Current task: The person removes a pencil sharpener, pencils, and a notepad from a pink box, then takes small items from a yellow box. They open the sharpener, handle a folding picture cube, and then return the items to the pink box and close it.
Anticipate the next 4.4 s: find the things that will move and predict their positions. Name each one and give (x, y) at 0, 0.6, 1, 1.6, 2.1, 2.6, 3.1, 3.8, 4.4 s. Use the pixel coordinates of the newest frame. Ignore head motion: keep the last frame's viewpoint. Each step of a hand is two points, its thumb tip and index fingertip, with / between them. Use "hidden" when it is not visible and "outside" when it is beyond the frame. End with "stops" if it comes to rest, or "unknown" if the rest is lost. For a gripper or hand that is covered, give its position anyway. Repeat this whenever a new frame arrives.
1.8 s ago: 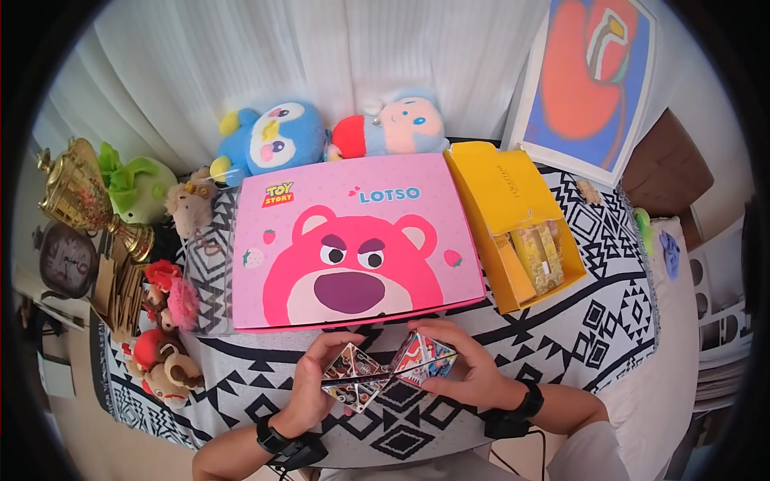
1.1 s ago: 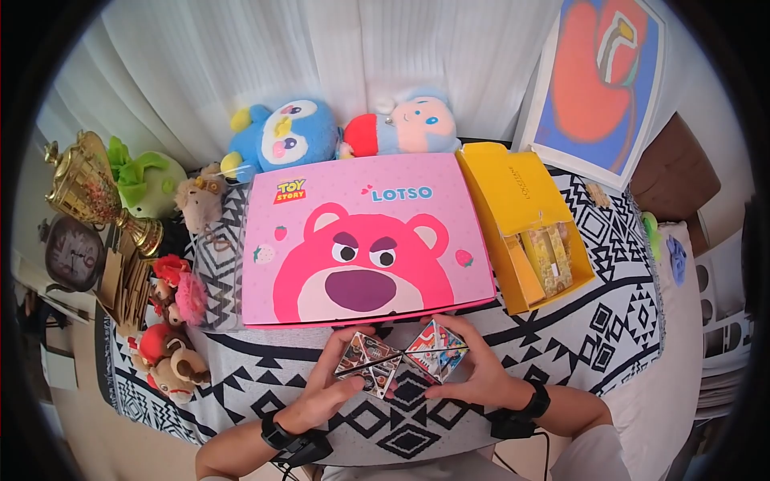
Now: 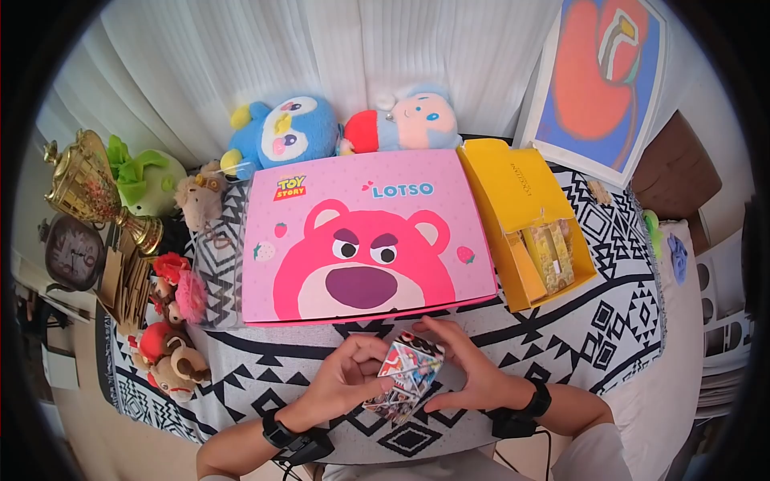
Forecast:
folding picture cube: (407, 374) (399, 368) (398, 367) (399, 368) (392, 377) (395, 368) (403, 360) (409, 355) (406, 370)
left hand: (391, 384)/(387, 356) (383, 376)/(384, 348) (385, 377)/(387, 337) (391, 386)/(380, 344) (385, 379)/(385, 350) (377, 365)/(381, 334) (375, 364)/(379, 338) (360, 351)/(381, 337) (357, 346)/(388, 346)
right hand: (425, 408)/(423, 323) (422, 396)/(416, 350) (425, 386)/(417, 339) (431, 378)/(419, 334) (427, 391)/(417, 346) (422, 420)/(419, 324) (434, 394)/(434, 312) (451, 379)/(438, 318) (437, 377)/(429, 330)

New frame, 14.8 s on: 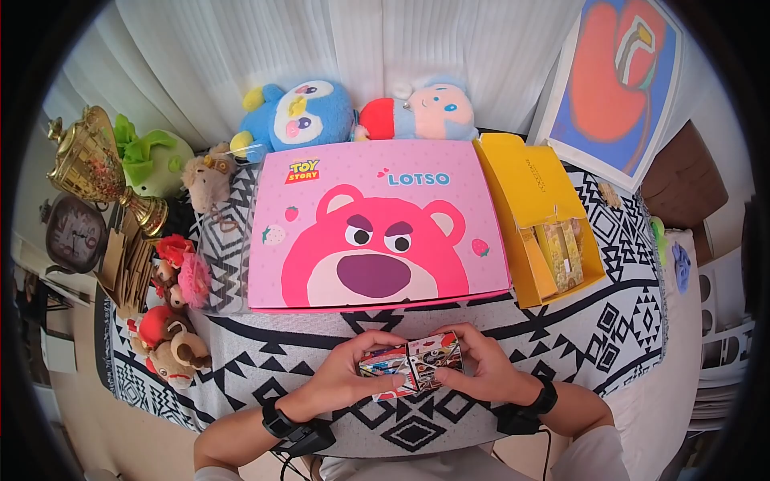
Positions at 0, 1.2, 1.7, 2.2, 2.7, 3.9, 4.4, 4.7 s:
right hand: (437, 376)/(434, 336) (435, 379)/(434, 329) (436, 378)/(432, 331) (435, 376)/(431, 322) (441, 370)/(433, 322) (467, 351)/(432, 329) stops

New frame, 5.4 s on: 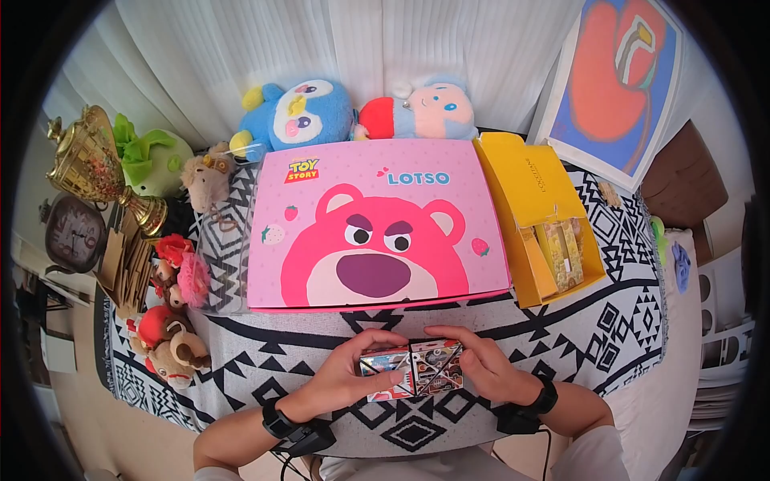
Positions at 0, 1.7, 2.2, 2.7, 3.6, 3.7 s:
right hand: (462, 354)/(432, 327) (462, 354)/(432, 327) (462, 354)/(432, 327) (461, 354)/(431, 328) (436, 376)/(431, 333) (435, 376)/(431, 333)

